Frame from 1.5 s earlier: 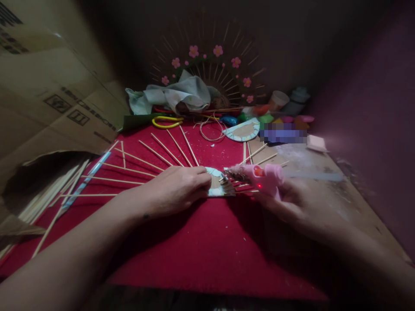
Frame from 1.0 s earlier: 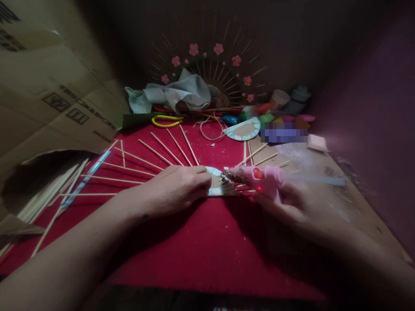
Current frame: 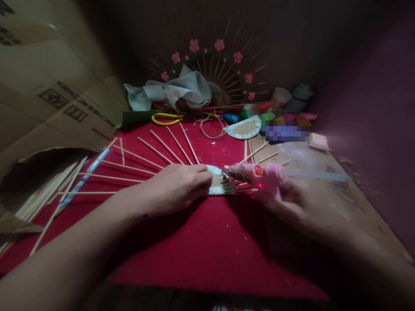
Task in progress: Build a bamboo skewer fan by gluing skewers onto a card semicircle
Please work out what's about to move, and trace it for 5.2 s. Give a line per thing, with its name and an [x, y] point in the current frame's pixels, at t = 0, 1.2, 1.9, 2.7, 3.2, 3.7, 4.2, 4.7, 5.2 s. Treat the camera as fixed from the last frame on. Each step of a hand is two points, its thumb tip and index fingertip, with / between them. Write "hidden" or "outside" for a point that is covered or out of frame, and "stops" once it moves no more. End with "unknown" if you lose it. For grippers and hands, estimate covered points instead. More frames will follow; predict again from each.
pink hot glue gun: [262, 176] [262, 176] [275, 173] [258, 185] [259, 182] [330, 171] [317, 191] [326, 192] [336, 194]
card semicircle with glued skewer ribs: [211, 180] [212, 180] [211, 180] [211, 180] [211, 180] [209, 179] [201, 178] stops
left hand: [209, 189]/[204, 191] [209, 189]/[204, 192] [209, 188]/[204, 192] [210, 188]/[210, 189] [209, 189]/[205, 192] [207, 187]/[203, 192] [255, 133]/[248, 133] [245, 148]/[245, 149] [244, 146]/[245, 144]
right hand: [254, 190]/[240, 179] [256, 191]/[240, 178] [264, 191]/[249, 175] [254, 202]/[245, 202] [255, 199]/[241, 185] [325, 184]/[323, 154] [340, 201]/[335, 172] [369, 201]/[381, 180] [403, 201]/[396, 208]

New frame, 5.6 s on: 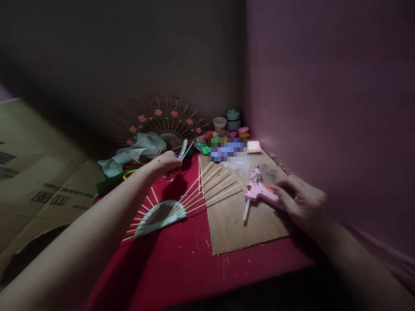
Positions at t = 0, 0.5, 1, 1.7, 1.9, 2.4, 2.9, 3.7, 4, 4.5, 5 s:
pink hot glue gun: [261, 191] [257, 193] [255, 198] stops
card semicircle with glued skewer ribs: [161, 216] [161, 216] [161, 216] [167, 217] [167, 218] [164, 225] [167, 224] stops
bare card semicircle with pale blue rim: [184, 149] [187, 157] stops
bamboo skewer: [189, 148] [166, 138] [169, 182] [193, 178] [193, 180] [186, 197] [186, 196] [189, 192] [190, 192] [189, 193] [189, 188]
left hand: [182, 171]/[180, 172] [172, 163]/[173, 164] [170, 186]/[171, 187] [164, 230]/[169, 195] [162, 231]/[169, 198] [162, 228]/[168, 207] [168, 214]/[167, 218] [168, 214]/[168, 216] [165, 214]/[167, 219] [166, 220]/[168, 221] [169, 218]/[169, 220]
right hand: [276, 186]/[275, 190] [268, 189]/[264, 191] [180, 183]/[168, 183] [193, 174]/[194, 179] [194, 179]/[195, 183] [195, 185]/[197, 190] [194, 183]/[195, 187] [192, 194]/[190, 201] [191, 196]/[190, 203] [189, 194]/[189, 203] [178, 203]/[181, 209]

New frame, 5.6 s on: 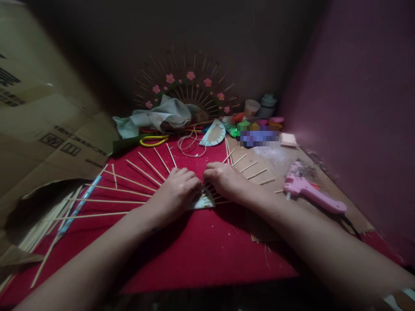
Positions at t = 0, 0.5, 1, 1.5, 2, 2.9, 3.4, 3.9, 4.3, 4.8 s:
card semicircle with glued skewer ribs: [193, 199] [192, 198] [191, 199] [192, 199] [192, 199] [192, 199] [190, 199] [186, 200] stops
bamboo skewer: [220, 165] [219, 167] [218, 169] [219, 168] [218, 169] [220, 168] [209, 172] stops
bamboo skewer: [233, 167] [233, 167] [233, 167] [233, 167] [233, 167] [233, 167] [233, 167] [233, 167] [215, 161] [193, 158]
left hand: [200, 188]/[196, 194] [199, 188]/[198, 194] [196, 186]/[195, 189] [199, 188]/[198, 192] [197, 188]/[196, 193] [201, 188]/[200, 193] [201, 187]/[201, 190] [187, 174]/[188, 177] [183, 172]/[186, 175] [174, 159]/[177, 161]
right hand: [208, 178]/[207, 185] [210, 179]/[208, 185] [208, 179]/[208, 187] [207, 179]/[208, 186] [207, 181]/[205, 189] [206, 180]/[207, 188] [213, 170]/[206, 175] [224, 149]/[227, 154] [218, 147]/[219, 150] [209, 142]/[205, 148]

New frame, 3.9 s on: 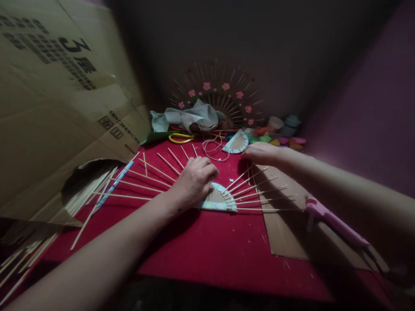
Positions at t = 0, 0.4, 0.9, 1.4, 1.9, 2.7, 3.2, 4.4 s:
pink hot glue gun: [327, 216] [327, 216] [327, 216] [327, 216] [327, 216] [289, 184] hidden [255, 190]
bamboo skewer: [249, 173] [235, 167] [219, 160] [234, 148] [210, 123] [219, 142] [220, 143] [222, 143]
left hand: [215, 174]/[214, 178] [211, 171]/[212, 175] [208, 158]/[208, 160] [217, 171]/[216, 177] [213, 162]/[211, 163] [217, 170]/[214, 172] [216, 173]/[213, 177] [215, 174]/[213, 178]
right hand: [246, 158]/[248, 163] [241, 155]/[240, 158] [236, 148]/[231, 153] [273, 155]/[259, 155] [330, 218]/[327, 202] [281, 197]/[285, 215] unknown

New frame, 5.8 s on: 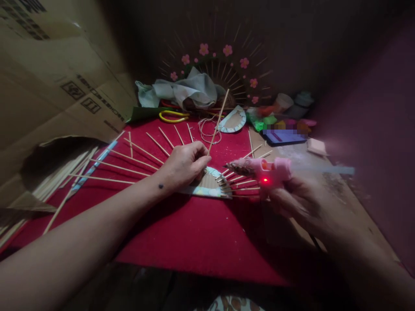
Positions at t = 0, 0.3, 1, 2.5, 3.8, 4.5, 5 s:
pink hot glue gun: [268, 170] [294, 182] [339, 202] stops
bamboo skewer: [218, 123] [219, 116] [251, 136] [236, 152] [233, 155] stops
left hand: [211, 158]/[208, 162] [216, 158]/[212, 161] [229, 162]/[225, 144] [214, 171]/[213, 173] stops

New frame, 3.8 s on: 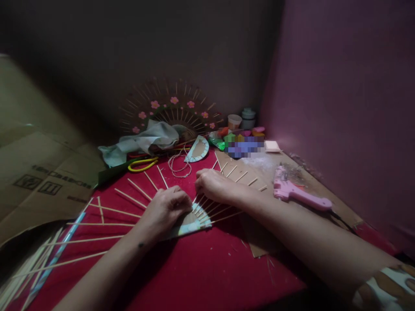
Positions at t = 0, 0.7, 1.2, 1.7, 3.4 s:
left hand: [190, 205]/[189, 211] [191, 205]/[191, 209] [192, 205]/[191, 210] [182, 201]/[183, 203] [181, 201]/[179, 209]
right hand: [200, 190]/[198, 194] [202, 191]/[198, 195] [202, 191]/[198, 195] [207, 177]/[200, 181] [209, 154]/[210, 150]

